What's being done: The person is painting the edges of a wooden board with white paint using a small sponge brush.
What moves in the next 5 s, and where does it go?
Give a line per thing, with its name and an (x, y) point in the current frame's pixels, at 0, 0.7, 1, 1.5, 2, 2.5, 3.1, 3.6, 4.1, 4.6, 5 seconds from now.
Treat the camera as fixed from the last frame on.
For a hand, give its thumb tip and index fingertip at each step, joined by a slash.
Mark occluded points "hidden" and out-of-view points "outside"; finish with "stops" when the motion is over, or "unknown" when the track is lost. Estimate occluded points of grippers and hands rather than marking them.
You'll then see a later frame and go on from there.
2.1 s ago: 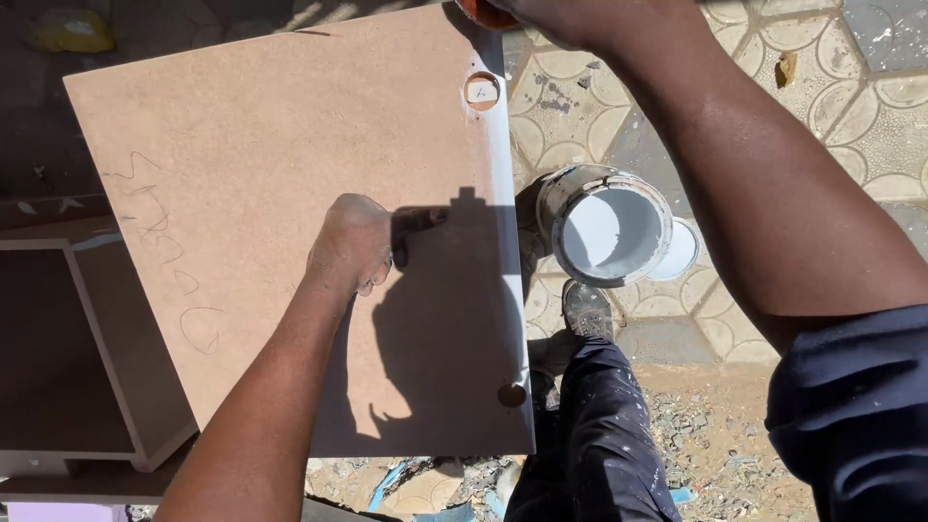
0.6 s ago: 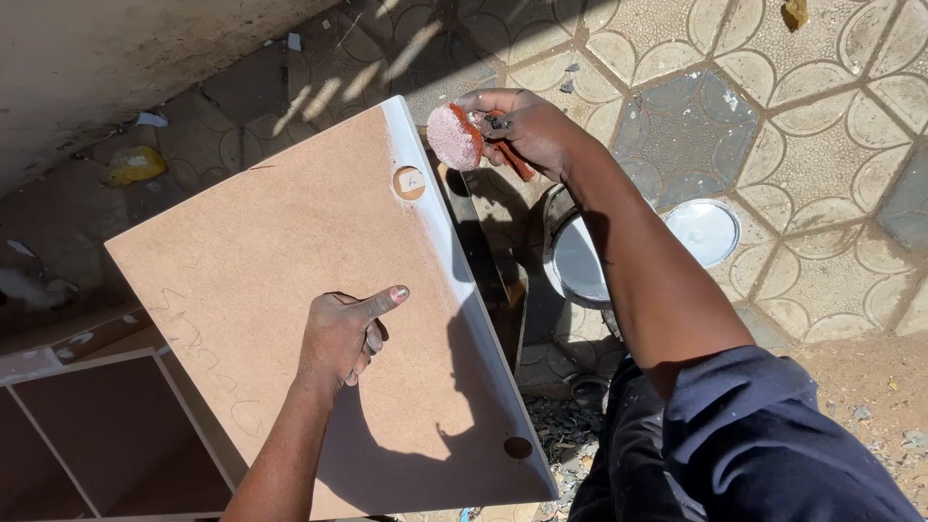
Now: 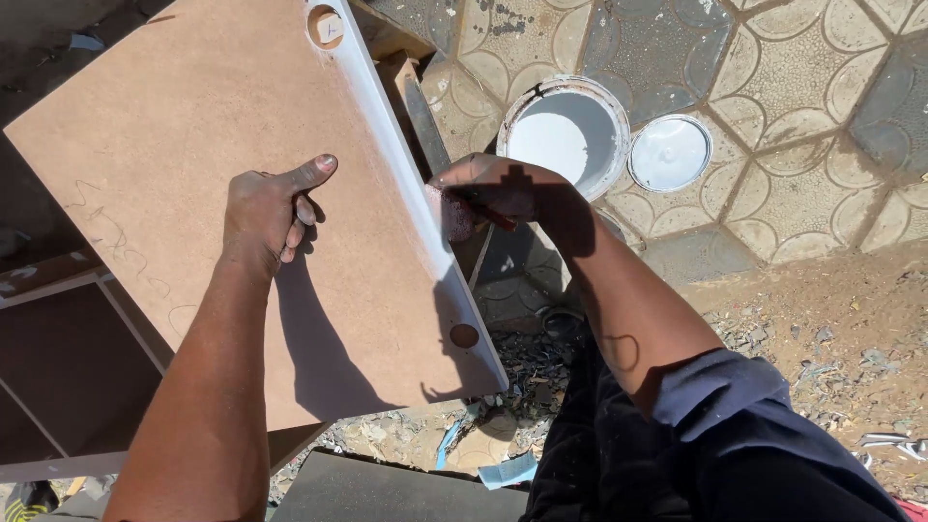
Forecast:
orange sponge paint pad: (455, 212) (500, 228) (492, 233) (483, 40) (455, 149) (527, 405) (493, 316) outside (409, 157) (519, 407) (513, 407)
left hand: (333, 161)/(317, 214) (337, 160)/(323, 214) (355, 182)/(342, 237) (370, 201)/(354, 250) (373, 202)/(349, 242) (372, 198)/(368, 223) (368, 196)/(352, 249) (348, 199)/(311, 239) (340, 187)/(340, 218) (358, 213)/(335, 247) (361, 215)/(352, 234)
right hand: (454, 197)/(431, 197) (511, 254)/(506, 248) (496, 260)/(481, 265) (513, 59)/(514, 41) (463, 156)/(430, 143) (535, 386)/(513, 384) (506, 287)/(509, 317) outside (415, 152)/(422, 143) (528, 399)/(524, 389) (518, 406)/(512, 386)

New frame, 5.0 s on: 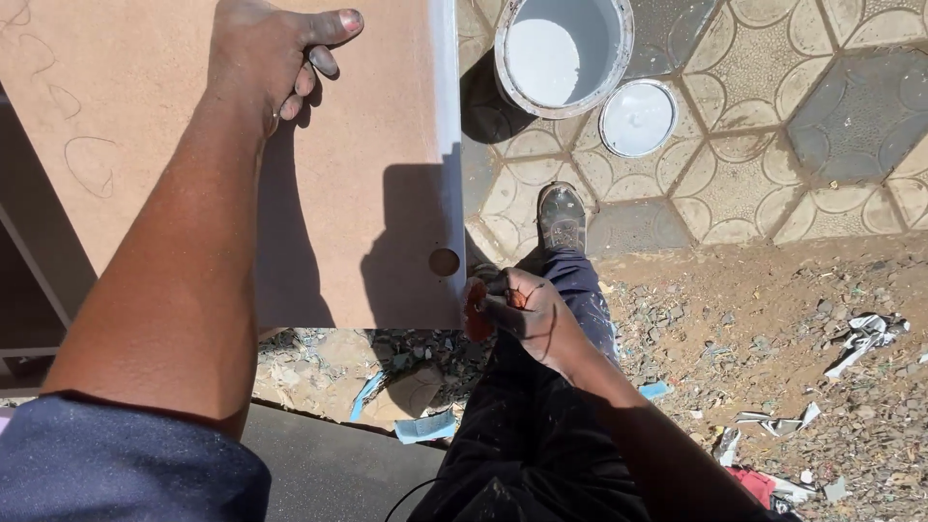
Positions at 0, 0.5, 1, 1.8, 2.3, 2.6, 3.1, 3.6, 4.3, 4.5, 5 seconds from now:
wooden board with two round holes: (232, 101) (232, 101) (232, 101) (232, 101) (232, 101) (224, 147) (235, 74) stops
orange sponge paint pad: (477, 307) outside outside (515, 326) (393, 365) (473, 204) (561, 76) (542, 19) (551, 63) (538, 61) (520, 68)
left hand: (354, 17)/(337, 43) outside/(321, 56) outside/(326, 38) (307, 132)/(306, 162) (235, 303)/(248, 306) (355, 300)/(358, 286) (413, 172)/(449, 155) (505, 106)/(505, 112) (497, 112)/(508, 118) (486, 105)/(508, 109) (480, 114)/(503, 119)
right hand: (484, 305)/(479, 287) outside (473, 4)/outside (526, 322)/(515, 300) (407, 347)/(396, 328) (483, 192)/(483, 174) (572, 81)/(565, 92) (540, 26)/(552, 9) (568, 31)/(569, 53) (550, 38)/(548, 53) (530, 38)/(537, 48)

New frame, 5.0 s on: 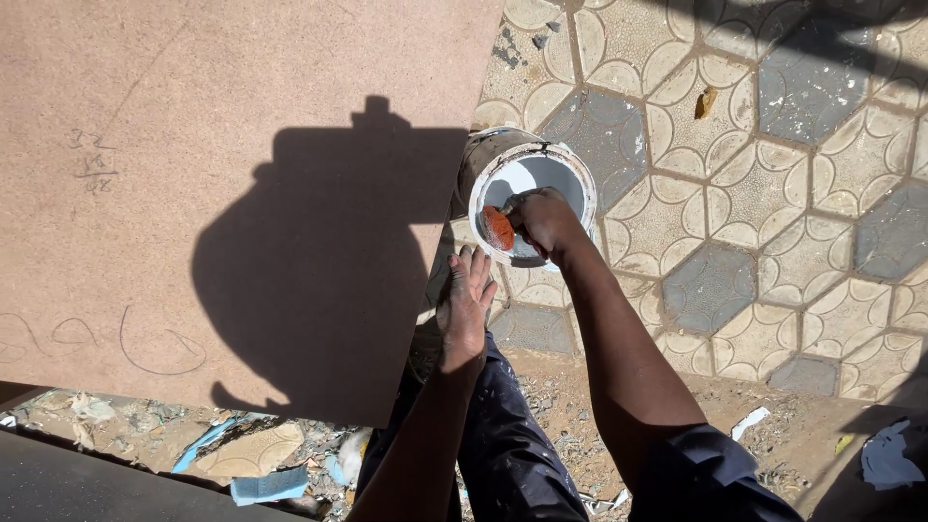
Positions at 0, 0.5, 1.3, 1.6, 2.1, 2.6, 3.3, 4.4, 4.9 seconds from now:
orange sponge paint pad: (497, 228) (578, 216) (522, 195) (535, 201) outside (472, 207) (452, 334) hidden (483, 377)
left hand: (448, 256)/(463, 249) (504, 310)/(506, 302) (513, 261)/(521, 262) (396, 92)/(366, 162) (350, 70)/(284, 134) (352, 67)/(284, 132) (322, 77)/(260, 143) (344, 62)/(269, 118) (316, 89)/(291, 146)
right hand: (514, 207)/(517, 217) (590, 242)/(572, 192) (541, 199)/(536, 201) (547, 217)/(535, 198) (552, 0)/outside (479, 216)/(487, 194) (465, 328)/(460, 327) outside (467, 394)/(457, 357)

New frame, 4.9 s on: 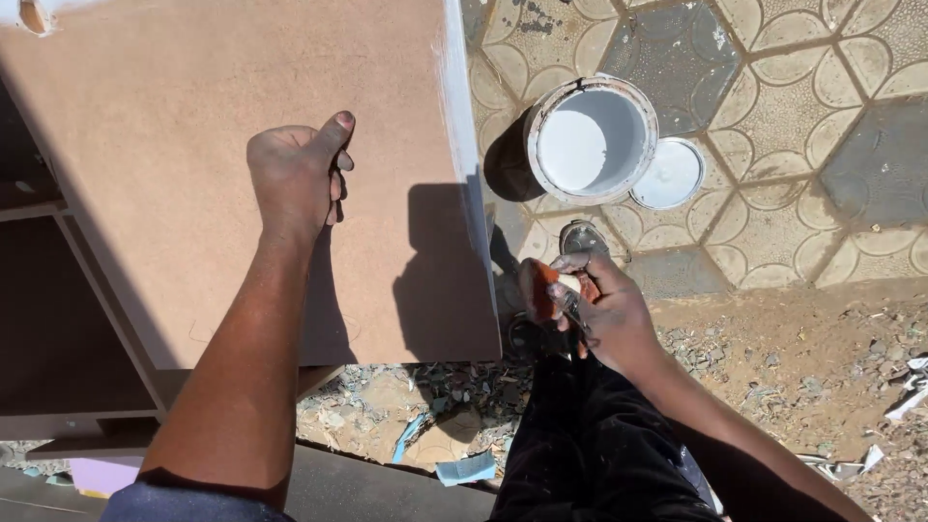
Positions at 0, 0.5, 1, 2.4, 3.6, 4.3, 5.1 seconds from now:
orange sponge paint pad: (538, 289) (513, 339) (516, 348) (500, 327) (437, 5) (484, 108) (478, 125)
left hand: (352, 122)/(351, 166) (400, 184)/(322, 151) (405, 180)/(330, 150) (398, 181)/(318, 153) (374, 171)/(323, 157) (382, 182)/(317, 161) (391, 184)/(319, 159)
right hand: (527, 304)/(512, 278) (514, 340)/(515, 330) (510, 347)/(512, 340) (510, 318)/(515, 311) (435, 39)/(431, 12) (481, 120)/(461, 125) (484, 109)/(458, 104)

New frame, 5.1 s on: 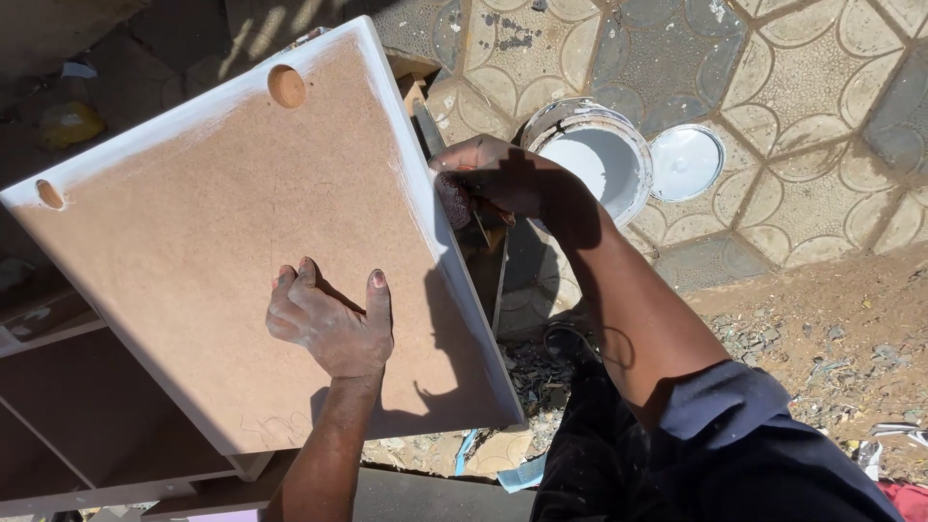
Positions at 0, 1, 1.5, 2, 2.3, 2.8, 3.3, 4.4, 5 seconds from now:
orange sponge paint pad: (455, 200) (561, 379) (564, 323) (569, 170) (563, 158) (579, 188) (578, 208) (551, 216) (499, 282)
left hand: (380, 275)/(310, 263) (362, 288)/(307, 279) (410, 325)/(376, 317) (609, 301)/(581, 281) (585, 280)/(561, 263) (555, 252)/(557, 237) (544, 260)/(553, 240) (424, 267)/(437, 252) (319, 176)/(229, 172)
right hand: (458, 186)/(431, 183) (556, 353)/(546, 355) (588, 316)/(577, 320) (573, 180)/(579, 163) (565, 163)/(569, 135) (579, 165)/(588, 169) (578, 191)/(582, 194) (568, 224)/(563, 190) (508, 275)/(510, 258)

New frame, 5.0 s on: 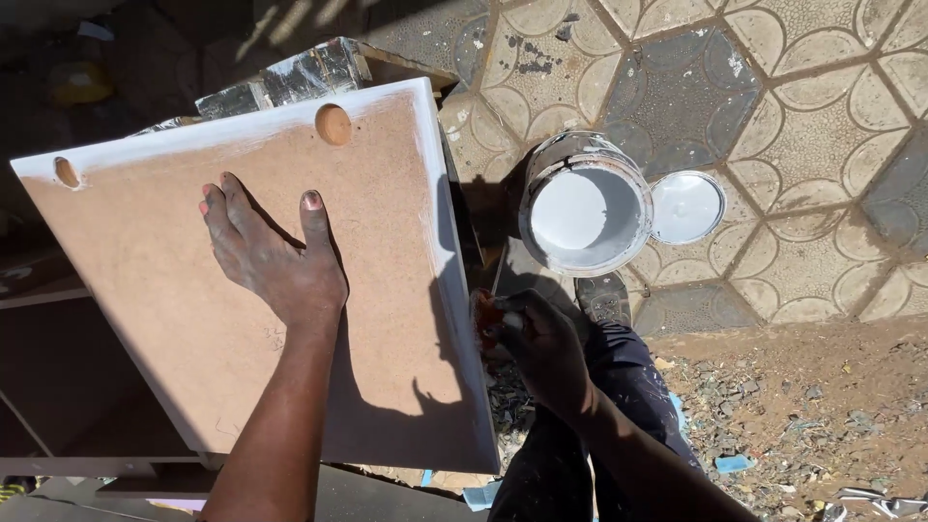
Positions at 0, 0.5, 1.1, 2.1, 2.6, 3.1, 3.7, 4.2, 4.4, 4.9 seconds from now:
orange sponge paint pad: (484, 319) (459, 197) (423, 5) (438, 74) (489, 334) (389, 64) (461, 186) (504, 317) (470, 288) (470, 347)
left hand: (317, 194)/(227, 177) (309, 198)/(225, 181) (311, 201)/(225, 183) (324, 196)/(226, 181) (320, 194)/(227, 180) (308, 203)/(223, 184) (310, 200)/(223, 182) (323, 229)/(243, 199) (380, 303)/(299, 254) (380, 306)/(300, 263)
right hand: (493, 313)/(498, 297) (466, 200)/(480, 192) (441, 20)/(478, 22) (435, 180)/(427, 161) (475, 368)/(476, 349) (513, 46)/(499, 31) (468, 171)/(448, 151) (513, 327)/(509, 309) (528, 310)/(484, 278) (488, 353)/(487, 346)

